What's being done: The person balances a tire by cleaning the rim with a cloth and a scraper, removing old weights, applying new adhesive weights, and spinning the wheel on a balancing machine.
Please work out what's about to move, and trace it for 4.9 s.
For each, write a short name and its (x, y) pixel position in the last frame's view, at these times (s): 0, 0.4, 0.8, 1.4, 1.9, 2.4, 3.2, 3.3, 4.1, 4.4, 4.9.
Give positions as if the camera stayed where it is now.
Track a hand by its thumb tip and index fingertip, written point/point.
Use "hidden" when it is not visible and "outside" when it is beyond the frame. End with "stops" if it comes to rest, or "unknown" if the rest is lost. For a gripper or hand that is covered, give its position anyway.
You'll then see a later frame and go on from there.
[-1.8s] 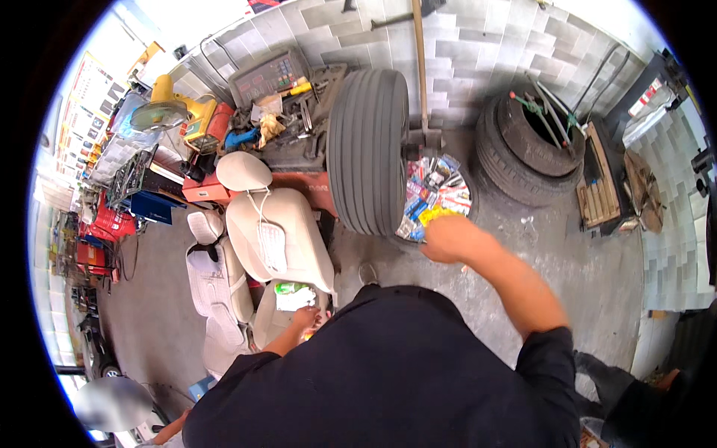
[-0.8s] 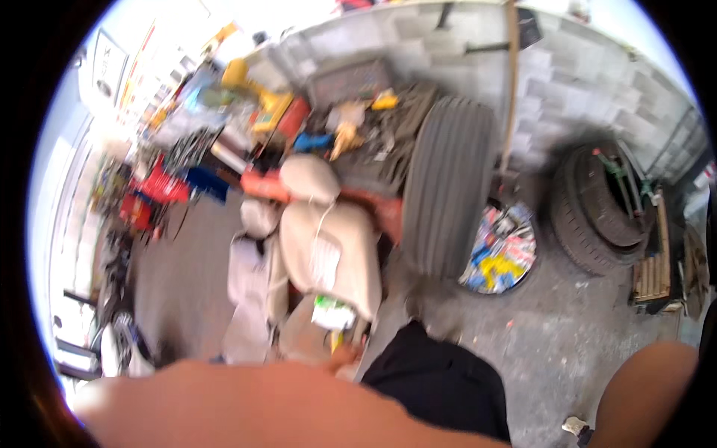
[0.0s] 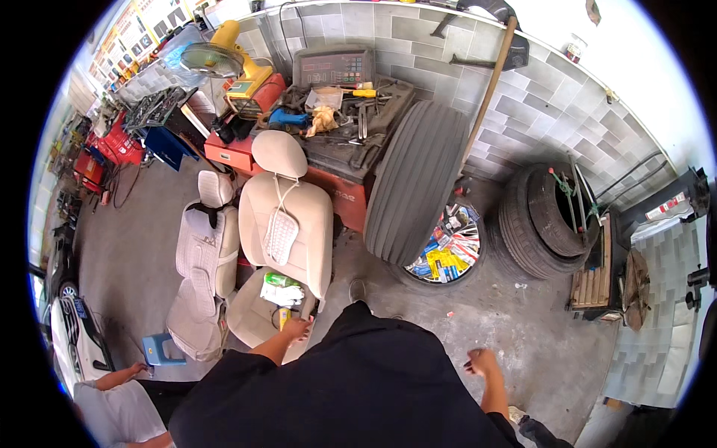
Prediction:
left hand: (310, 322)/(310, 325) (308, 316)/(310, 319) (312, 316)/(313, 318) (314, 321)/(314, 325) (315, 319)/(315, 323) (317, 319)/(316, 322) (311, 321)/(311, 319) (310, 322)/(309, 320) (349, 337)/(348, 339) (411, 380)/(407, 382) (423, 384)/(422, 384)
right hand: (469, 352)/(466, 357) (464, 386)/(462, 385) (470, 367)/(467, 367) (468, 365)/(465, 364) (467, 370)/(464, 369) (469, 366)/(465, 366) (470, 361)/(466, 361) (472, 359)/(468, 359) (523, 303)/(520, 304) (522, 236)/(524, 238) (478, 187)/(482, 183)

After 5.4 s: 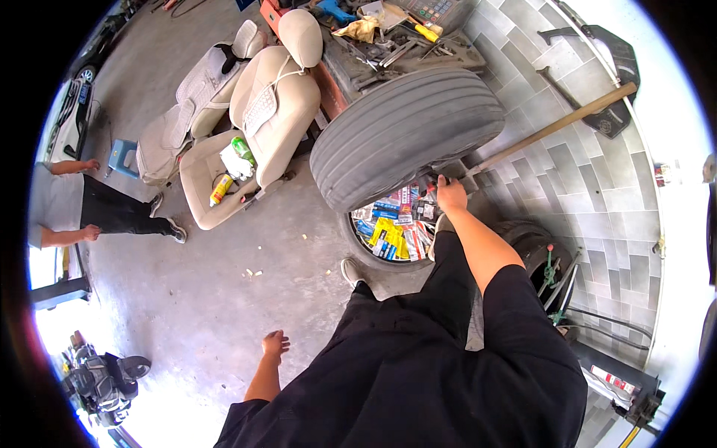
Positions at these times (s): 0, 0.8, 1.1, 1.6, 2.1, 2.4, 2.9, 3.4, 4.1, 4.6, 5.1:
car wheel with tire and alloy rim: (403, 137) (403, 137) (403, 137) (403, 137) (403, 137) (403, 137) (403, 137) (403, 137) (403, 137) (408, 140) (407, 158)
black wing nut with red handles: (431, 179) hidden hidden hidden hidden (440, 213) (531, 184) (488, 48) (478, 50) stops
left hand: (281, 332)/(282, 332) (423, 220)/(409, 210) (416, 213)/(403, 203) (418, 215)/(405, 204) (417, 209)/(407, 199) (435, 237)/(424, 234) (403, 234)/(400, 223) (328, 340)/(318, 336) (307, 124)/(294, 113) (397, 75)/(376, 76) (477, 111)/(451, 85)
right hand: (441, 175)/(453, 180) (431, 183)/(432, 166) (432, 182)/(434, 168) (435, 175)/(437, 157) (432, 186)/(433, 174) (450, 225)/(456, 214) (542, 192)/(544, 207) (489, 61)/(483, 63) (483, 58)/(479, 67) (435, 194)/(442, 187) (406, 172)/(416, 154)

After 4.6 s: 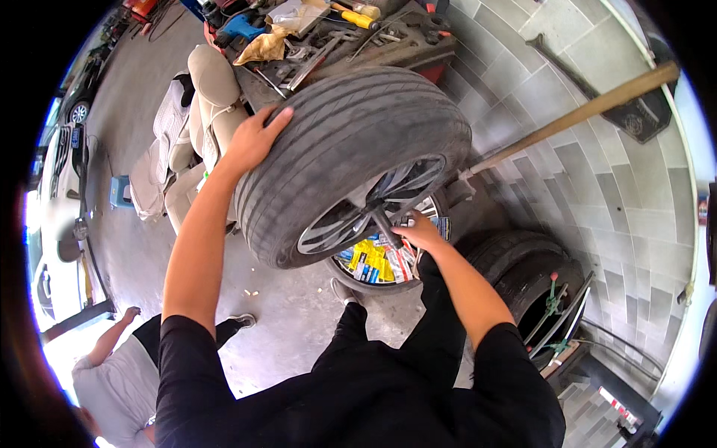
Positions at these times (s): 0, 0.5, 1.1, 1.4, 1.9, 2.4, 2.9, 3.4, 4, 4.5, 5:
car wheel with tire and alloy rim: (353, 168) (363, 184) (365, 165) (359, 163) (361, 173) (360, 166) (351, 164) (355, 173) (347, 170) (390, 235) (384, 297)
metal centering cone: (375, 206) (376, 206) (376, 207) (376, 207) (408, 259) (440, 52) (385, 40) stops
left hand: (286, 110)/(277, 110) (399, 145)/(351, 111) (352, 114)/(317, 90) (333, 96)/(303, 88) (320, 96)/(294, 96) (320, 101)/(293, 96) (317, 107)/(291, 97) (313, 110)/(292, 107) (293, 130)/(297, 144) (392, 223)/(390, 220) (376, 324)/(378, 295)
right hand: (396, 229)/(411, 213) (359, 206)/(373, 179) (362, 218)/(380, 203) (369, 226)/(386, 224) (401, 272)/(410, 267) (427, 63)/(442, 57) (375, 54)/(394, 38) (397, 232)/(388, 244) (349, 196)/(330, 196) (403, 246)/(387, 241) (375, 313)/(365, 306)

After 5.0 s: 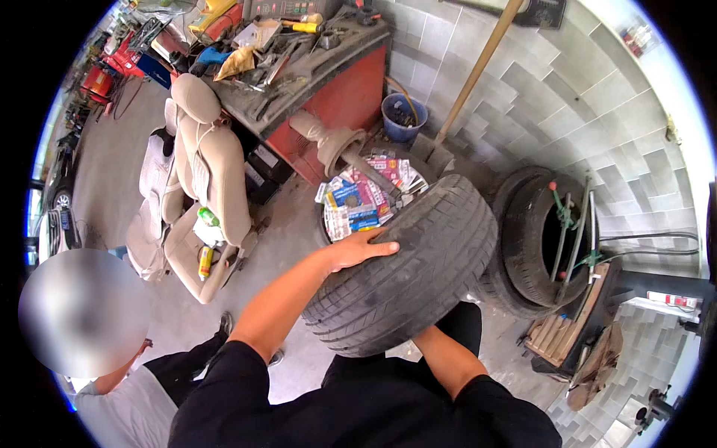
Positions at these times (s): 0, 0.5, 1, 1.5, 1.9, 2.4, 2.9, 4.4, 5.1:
car wheel with tire and alloy rim: (401, 267) (351, 250) (330, 292) (330, 313) (324, 333) (326, 363) (245, 358) stops
left hand: (395, 246)/(389, 231) (385, 264)/(353, 233) (293, 343)/(264, 319) (244, 362)/(239, 356) (256, 380)/(254, 384) (258, 388)/(253, 391) (318, 428)/(315, 433) outside outside
right hand: (396, 274)/(384, 273) (335, 306)/(329, 308) (410, 290)/(421, 263) (294, 359)/(293, 330) (283, 381)/(271, 364) (358, 227)/(358, 220) (358, 216)/(356, 206) (333, 333)/(335, 323) (272, 314)/(276, 311)

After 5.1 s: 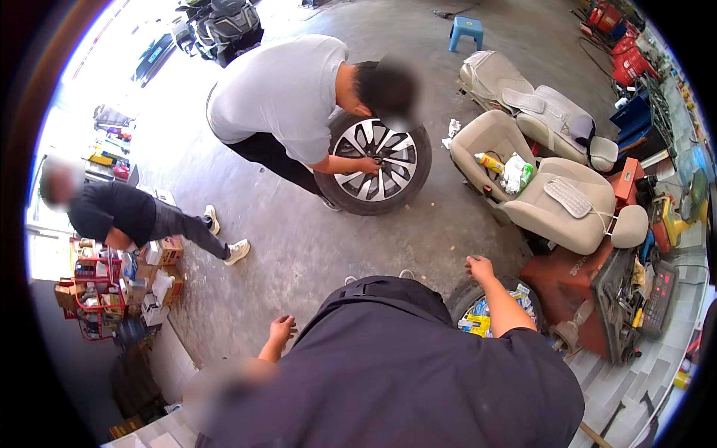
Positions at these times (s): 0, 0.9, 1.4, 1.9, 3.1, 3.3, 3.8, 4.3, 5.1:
left hand: (293, 316)/(291, 315) (279, 338)/(279, 337) (256, 356)/(260, 357) (232, 329)/(235, 331) (163, 222)/(167, 224) (172, 218)/(175, 218) (168, 212)/(169, 212) (181, 166)/(182, 170) (209, 99)/(211, 102)
right hand: (468, 259)/(467, 260) (434, 264)/(436, 269) (337, 256)/(343, 257) (305, 234)/(312, 238) (194, 163)/(200, 163) (195, 160)/(201, 160) (212, 139)/(217, 140) (229, 128)/(234, 131) (238, 131)/(240, 136)

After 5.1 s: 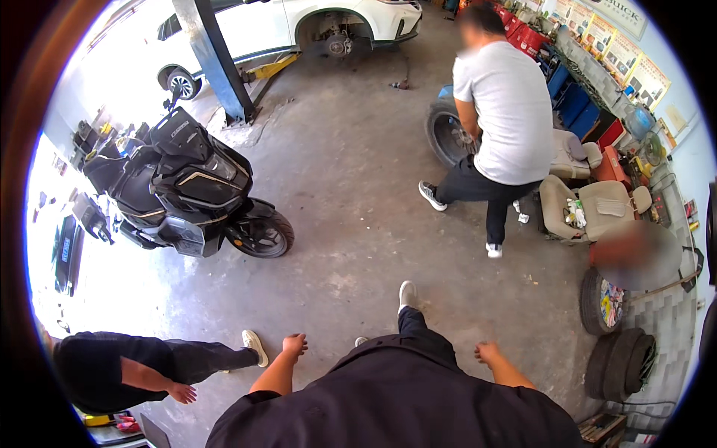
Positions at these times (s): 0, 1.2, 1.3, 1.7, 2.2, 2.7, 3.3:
left hand: (304, 336)/(302, 337) (348, 219)/(343, 219) (357, 193)/(353, 195) (395, 120)/(391, 124) (427, 100)/(423, 104) (438, 85)/(435, 90) (451, 75)/(450, 78)
right hand: (476, 345)/(475, 347) (500, 204)/(500, 211) (510, 198)/(509, 206) (506, 198)/(503, 206) (534, 155)/(534, 161) (527, 118)/(527, 121) (527, 91)/(527, 95)

